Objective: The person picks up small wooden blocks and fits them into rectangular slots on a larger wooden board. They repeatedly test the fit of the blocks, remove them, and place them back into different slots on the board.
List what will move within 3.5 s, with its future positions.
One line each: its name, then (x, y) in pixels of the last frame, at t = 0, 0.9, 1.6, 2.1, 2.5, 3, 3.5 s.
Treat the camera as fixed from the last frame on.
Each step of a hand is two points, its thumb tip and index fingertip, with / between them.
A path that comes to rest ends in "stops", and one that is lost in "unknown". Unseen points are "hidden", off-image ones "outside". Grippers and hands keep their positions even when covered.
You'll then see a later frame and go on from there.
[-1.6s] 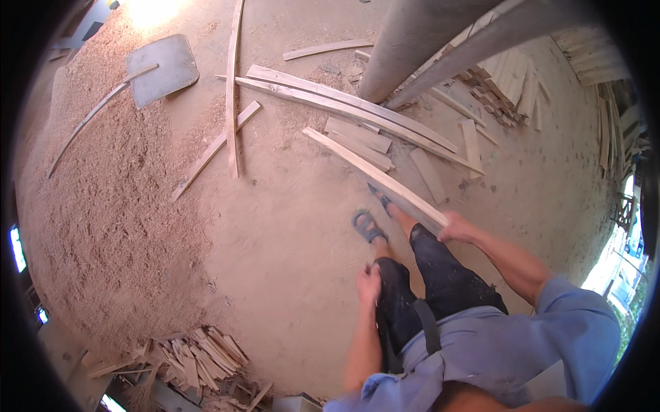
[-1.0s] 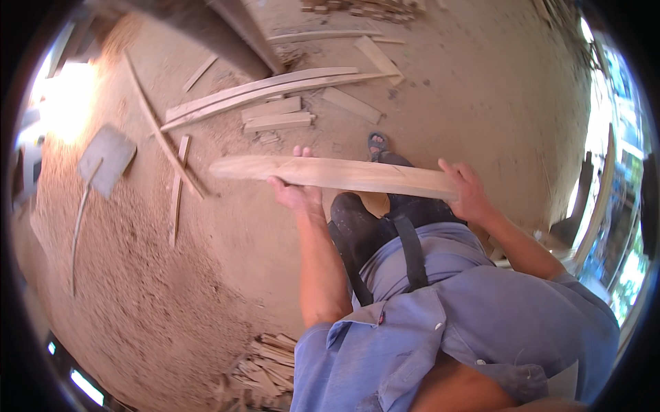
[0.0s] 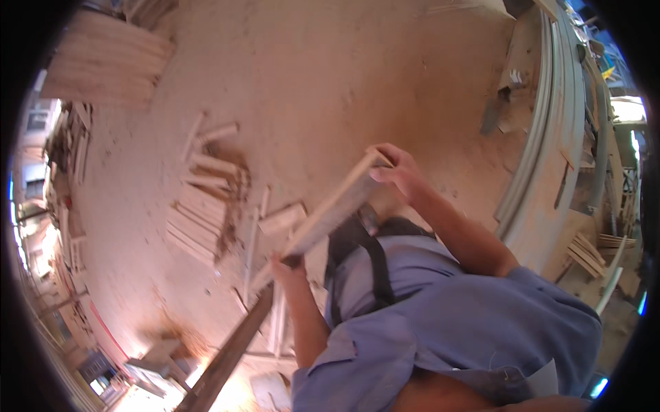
long wooden plank: (318, 222) (352, 4) outside outside outside outside outside
left hand: (274, 251)/(280, 247) (336, 23)/outside outside outside outside outside outside
right hand: (372, 174)/(368, 150) outside outside (412, 75)/(415, 77) outside outside outside

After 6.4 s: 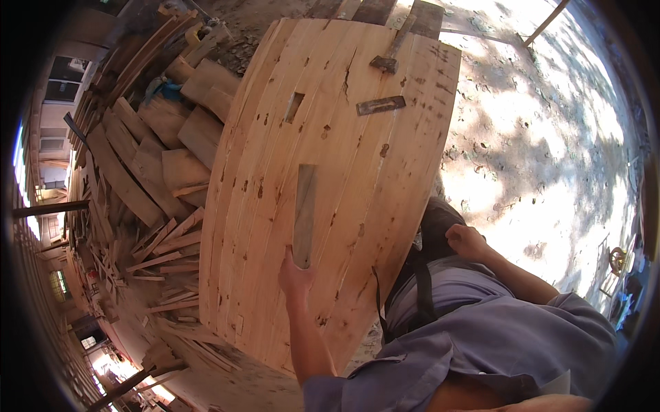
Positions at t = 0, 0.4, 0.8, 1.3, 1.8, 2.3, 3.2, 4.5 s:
long wooden plank: (301, 252) (280, 199) (272, 179) (270, 183) (272, 181) (272, 194) (355, 243) outside
left hand: (312, 266)/(288, 246) (285, 209)/(272, 190) (272, 189)/(264, 174) (273, 190)/(266, 178) (273, 189)/(267, 176) (279, 202)/(266, 190) (366, 255)/(340, 245) outside
right hand: (452, 241)/(449, 237) (359, 119)/(354, 116) (343, 105)/(337, 100) (346, 109)/(336, 101) (348, 110)/(337, 101) (345, 111)/(337, 103) (342, 101)/(336, 96) (405, 386)/(381, 400)

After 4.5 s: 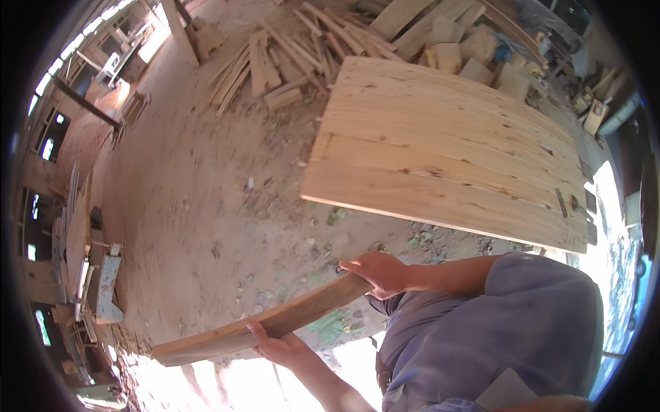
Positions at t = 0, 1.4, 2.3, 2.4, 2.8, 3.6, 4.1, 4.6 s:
long wooden plank: (273, 322) (134, 163) (107, 142) (99, 144) (91, 157) (75, 192) (70, 214) (69, 228)
left hand: (249, 323)/(246, 324) (115, 154)/(116, 162) (96, 138)/(97, 141) (89, 143)/(90, 145) (86, 157)/(87, 157) (72, 197)/(73, 200) (70, 219)/(70, 221) (68, 231)/(70, 234)
right hand: (370, 293)/(343, 267) (173, 140)/(178, 140) (128, 121)/(130, 123) (118, 121)/(119, 123) (103, 132)/(101, 134) (81, 170)/(79, 173) (72, 193)/(70, 197) (70, 209)/(69, 214)

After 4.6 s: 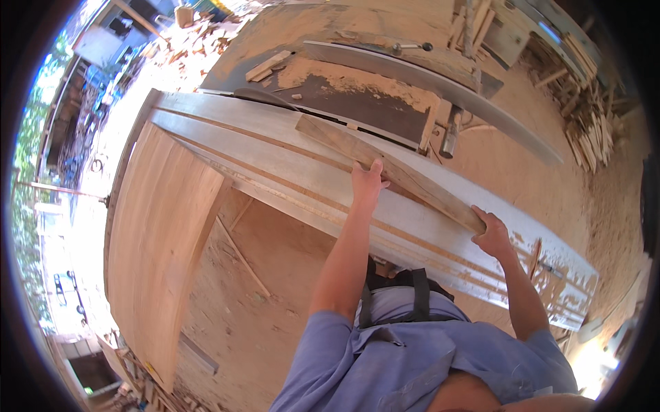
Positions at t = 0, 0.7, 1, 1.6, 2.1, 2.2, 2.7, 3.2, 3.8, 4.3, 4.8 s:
long wooden plank: (397, 174) (389, 154) (388, 157) (408, 158) (387, 151) (385, 148) (381, 146) (377, 142) (368, 134) (363, 131) (355, 127)
left hand: (378, 161)/(371, 159) (374, 147)/(355, 146) (377, 150)/(355, 149) (375, 145)/(362, 145) (362, 140)/(343, 144) (361, 138)/(343, 143) (358, 135)/(347, 138) (352, 133)/(346, 138) (344, 127)/(336, 128) (336, 122)/(326, 124) (324, 118)/(324, 120)
right hand: (476, 238)/(475, 208) (478, 209)/(471, 182) (483, 215)/(475, 188) (494, 237)/(492, 208) (481, 204)/(473, 179) (481, 202)/(472, 177) (478, 196)/(469, 172) (474, 190)/(464, 166) (467, 179)/(457, 154) (458, 174)/(454, 137) (446, 167)/(449, 126)

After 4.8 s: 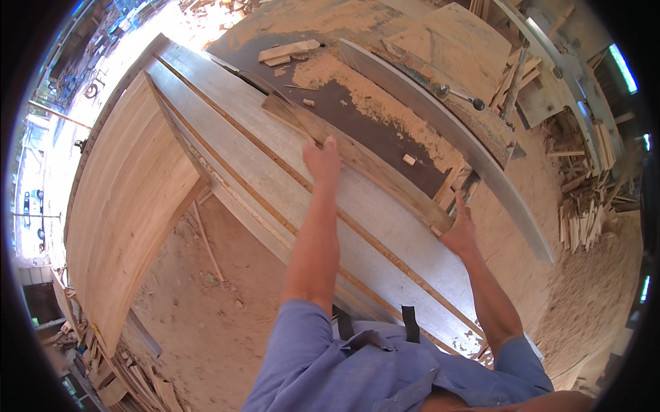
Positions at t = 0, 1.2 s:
left hand: (330, 138)/(329, 139) (352, 157)/(334, 154)
right hand: (441, 233)/(460, 191) (445, 243)/(442, 217)

